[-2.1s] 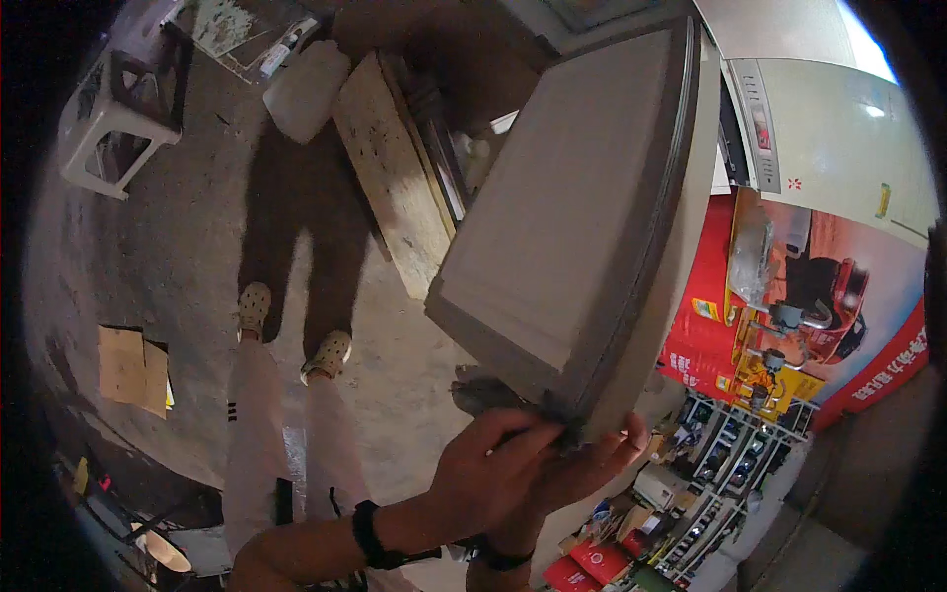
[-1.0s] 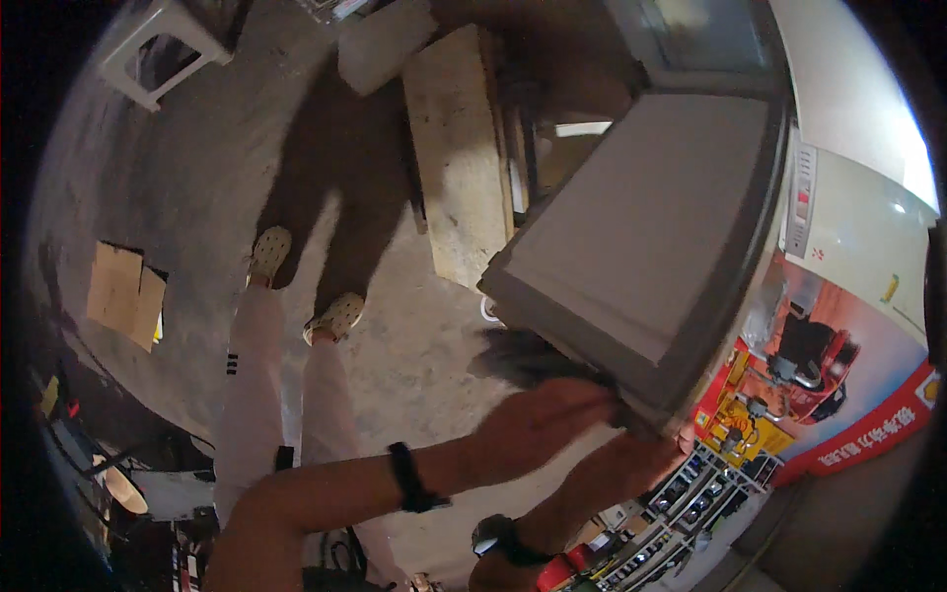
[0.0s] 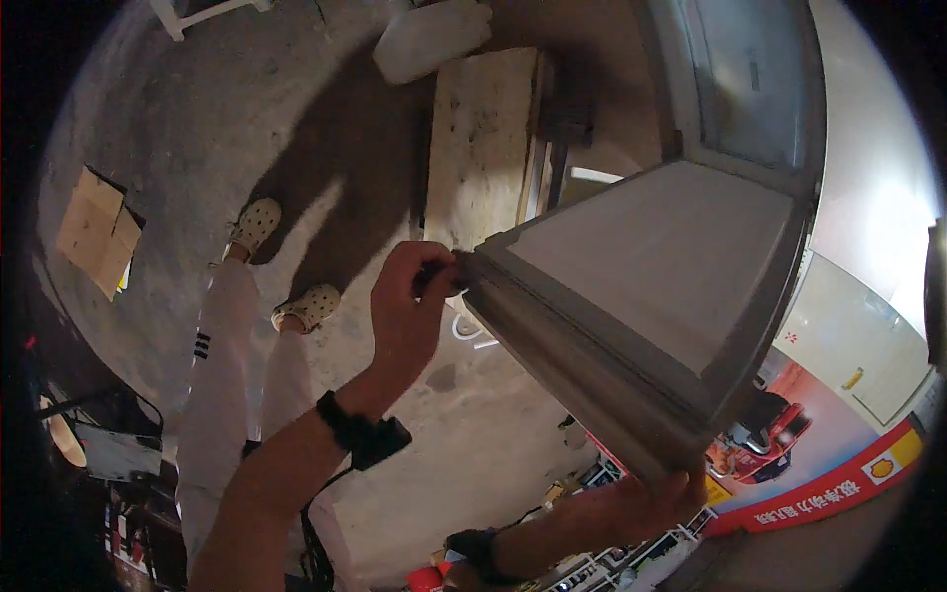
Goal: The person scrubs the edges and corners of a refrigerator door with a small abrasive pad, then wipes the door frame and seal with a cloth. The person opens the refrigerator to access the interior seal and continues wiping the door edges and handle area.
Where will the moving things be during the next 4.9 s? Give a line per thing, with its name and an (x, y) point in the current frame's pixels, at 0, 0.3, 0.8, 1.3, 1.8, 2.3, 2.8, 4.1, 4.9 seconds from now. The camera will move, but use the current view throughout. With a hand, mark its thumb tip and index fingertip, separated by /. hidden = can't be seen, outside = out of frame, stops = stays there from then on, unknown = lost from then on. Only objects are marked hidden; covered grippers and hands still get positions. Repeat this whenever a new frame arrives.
dark gray cleaning cloth: (441, 274) (571, 271) (512, 295) (501, 279) (435, 229) (397, 213) (434, 258) (557, 264) (527, 319)
refrigerator door: (651, 289) (672, 283) (671, 272) (670, 271) (657, 275) (655, 283) (653, 282) (701, 261) (691, 285)
left hand: (452, 279)/(449, 261) (631, 399)/(663, 390) (630, 377)/(661, 353) (611, 365)/(614, 350) (507, 259)/(492, 261) (443, 231)/(444, 221) (434, 269)/(447, 248) (684, 394)/(695, 379) (659, 415)/(681, 397)
right hand: (677, 468)/(696, 457) (691, 471)/(692, 452) (691, 457)/(697, 448) (682, 467)/(689, 454) (688, 462)/(698, 454) (699, 457)/(707, 444) (693, 456)/(705, 446) (694, 452)/(700, 450) (673, 463)/(674, 457)

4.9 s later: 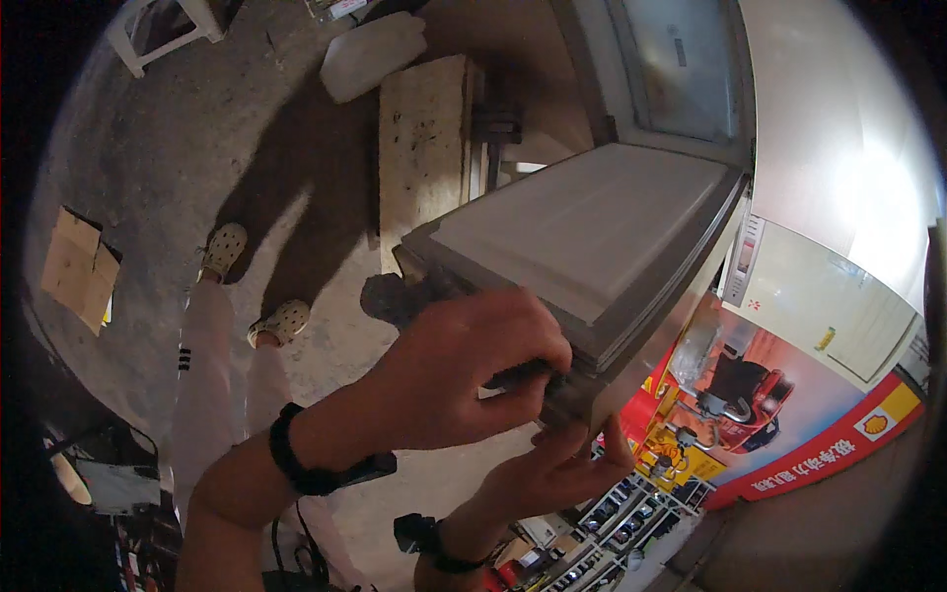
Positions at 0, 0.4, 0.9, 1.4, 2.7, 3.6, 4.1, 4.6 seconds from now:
dark gray cleaning cloth: (414, 300) (435, 261) (435, 276) (408, 243) (397, 235) (365, 214) (338, 213) (427, 249)
refrigerator door: (592, 259) (599, 245) (608, 244) (602, 245) (606, 256) (580, 262) (570, 260) (566, 265)
left hand: (550, 377)/(563, 358) (569, 380)/(588, 357) (578, 369)/(573, 343) (548, 351)/(556, 307) (529, 325)/(541, 284) (481, 283)/(487, 254) (436, 264)/(435, 237) (426, 256)/(427, 227)
right hand: (587, 426)/(602, 424) (587, 429)/(604, 419) (587, 428)/(603, 424) (582, 424)/(606, 423) (586, 428)/(605, 420) (597, 414)/(624, 415) (602, 423)/(622, 426) (635, 442)/(646, 432)

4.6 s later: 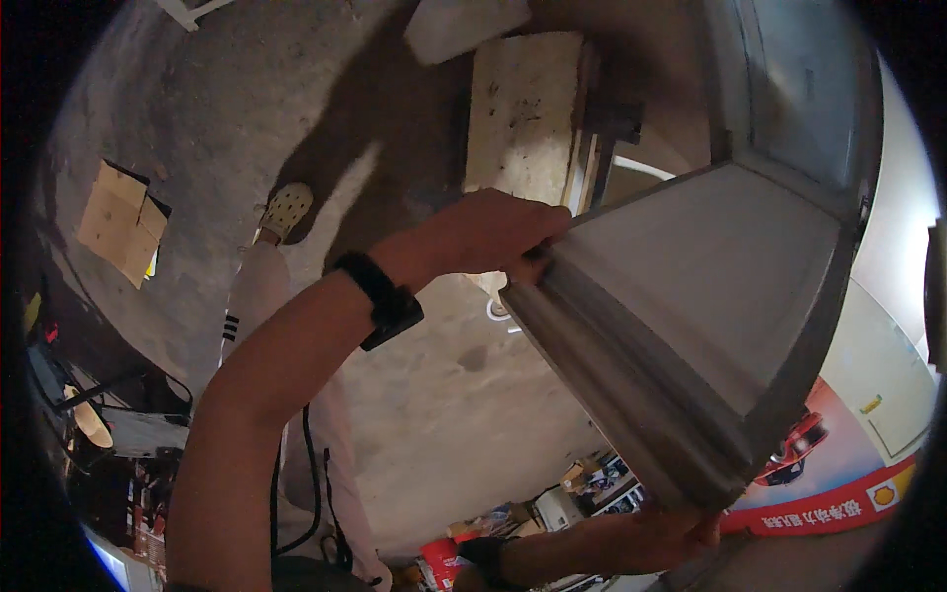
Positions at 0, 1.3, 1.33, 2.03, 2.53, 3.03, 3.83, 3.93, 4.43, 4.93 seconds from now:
dark gray cleaning cloth: (536, 260) (443, 225) (453, 227) (481, 240) (475, 239) (504, 244) (514, 252) (516, 254) (539, 302) (584, 401)
refrigerator door: (688, 311) (687, 323) (688, 325) (682, 332) (682, 331) (678, 327) (679, 325) (677, 323) (684, 328) (739, 334)
left hand: (533, 268)/(539, 235) (447, 221)/(445, 210) (460, 228)/(459, 216) (491, 250)/(489, 225) (488, 246)/(492, 228) (505, 247)/(513, 235) (506, 268)/(515, 239) (505, 266)/(518, 237) (454, 195)/(450, 174) (592, 423)/(608, 381)
right hand: (714, 517)/(720, 500) (713, 500)/(726, 485) (712, 500)/(726, 484) (703, 504)/(717, 487) (703, 506)/(718, 492) (699, 503)/(717, 497) (698, 511)/(718, 501) (702, 506)/(721, 500) (701, 499)/(722, 494) (688, 480)/(717, 473)

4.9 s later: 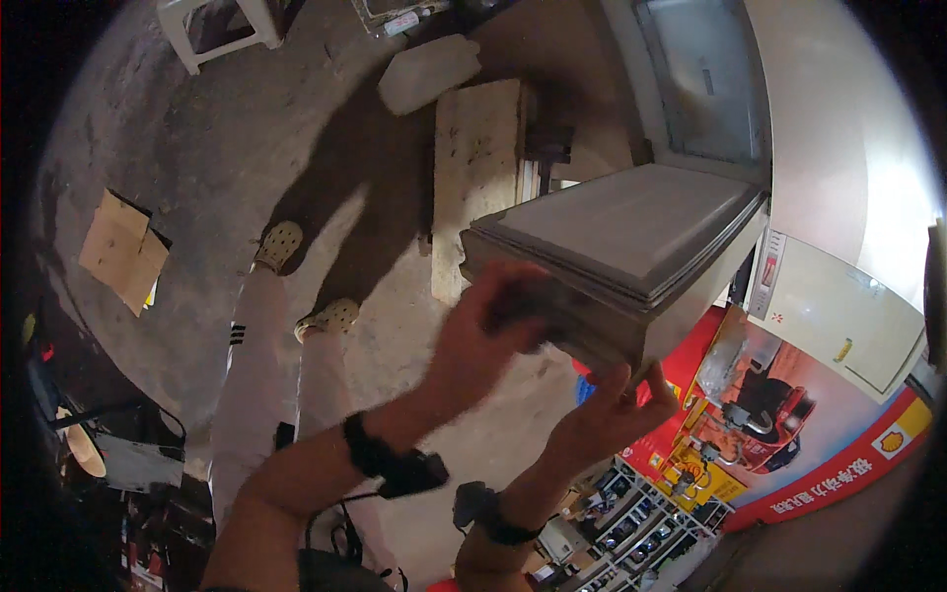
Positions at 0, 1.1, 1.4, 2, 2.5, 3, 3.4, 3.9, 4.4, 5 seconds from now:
dark gray cleaning cloth: (525, 303) (613, 292) (568, 304) (530, 283) (603, 348) (618, 358) (609, 350) (603, 358) (564, 296) (563, 308)
refrigerator door: (629, 252) (619, 238) (616, 246) (619, 246) (621, 246) (620, 243) (619, 243) (625, 233) (613, 242) (608, 238)
left hand: (534, 320)/(537, 286) (617, 315)/(620, 289) (617, 344)/(620, 320) (546, 315)/(560, 297) (590, 365)/(594, 340) (599, 367)/(601, 346) (612, 377)/(616, 348) (612, 358)/(611, 333) (555, 344)/(560, 323) (550, 340)/(555, 320)
right hand: (624, 364)/(655, 367) (631, 370)/(657, 356) (633, 378)/(650, 359) (630, 376)/(654, 354) (635, 376)/(653, 350) (639, 376)/(651, 352) (640, 375)/(650, 353) (640, 375)/(648, 354) (646, 376)/(655, 356) (659, 376)/(668, 358)

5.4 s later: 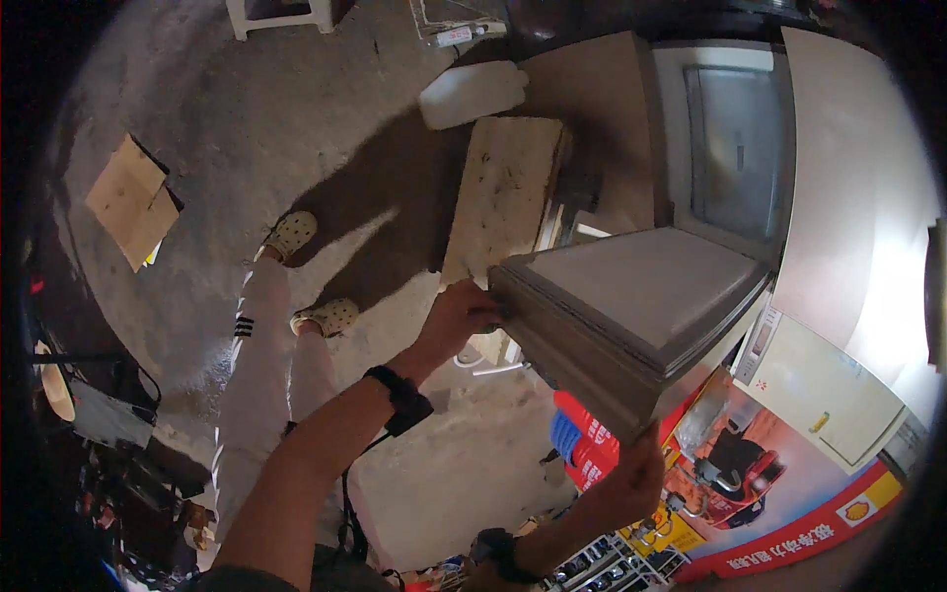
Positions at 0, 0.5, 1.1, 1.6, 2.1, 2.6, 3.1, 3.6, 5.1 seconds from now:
dark gray cleaning cloth: (491, 311) (474, 281) (437, 291) (480, 261) (486, 252) (468, 256) (477, 261) (478, 287) (469, 297)
left hand: (497, 319)/(497, 310) (509, 311)/(520, 299) (487, 295)/(487, 293) (472, 268)/(469, 255) (488, 266)/(492, 243) (473, 245)/(473, 242) (487, 265)/(476, 259) (485, 283)/(477, 276) (487, 296)/(482, 278)
right hand: (648, 440)/(659, 425) (655, 424)/(661, 406) (649, 434)/(660, 413) (652, 425)/(663, 406) (652, 425)/(664, 406) (655, 426)/(665, 408) (649, 435)/(660, 418) (621, 435)/(661, 416) (623, 432)/(658, 419)

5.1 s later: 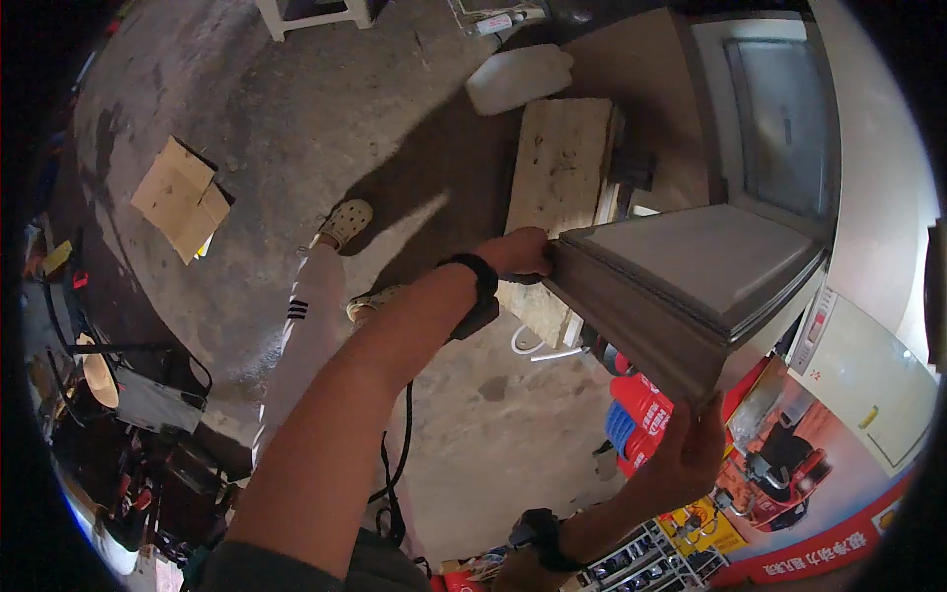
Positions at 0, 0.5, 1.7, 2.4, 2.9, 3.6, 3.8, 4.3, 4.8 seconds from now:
dark gray cleaning cloth: (527, 275) (489, 280) (546, 254) (547, 275) (571, 293) (594, 293) (629, 253) (567, 264) (565, 262)
refrigerator door: (695, 284) (691, 281) (693, 282) (693, 272) (696, 270) (699, 264) (702, 266) (691, 264) (701, 267)
left hand: (545, 274)/(540, 256) (492, 298)/(493, 281) (539, 273)/(529, 271) (542, 269)/(541, 258) (559, 276)/(554, 275) (629, 331)/(630, 305) (634, 354)/(656, 336) (602, 304)/(609, 290) (597, 296)/(598, 277)
right hand: (683, 409)/(717, 396) (686, 395)/(725, 382) (686, 400)/(722, 388) (694, 388)/(732, 373) (696, 389)/(725, 378) stops

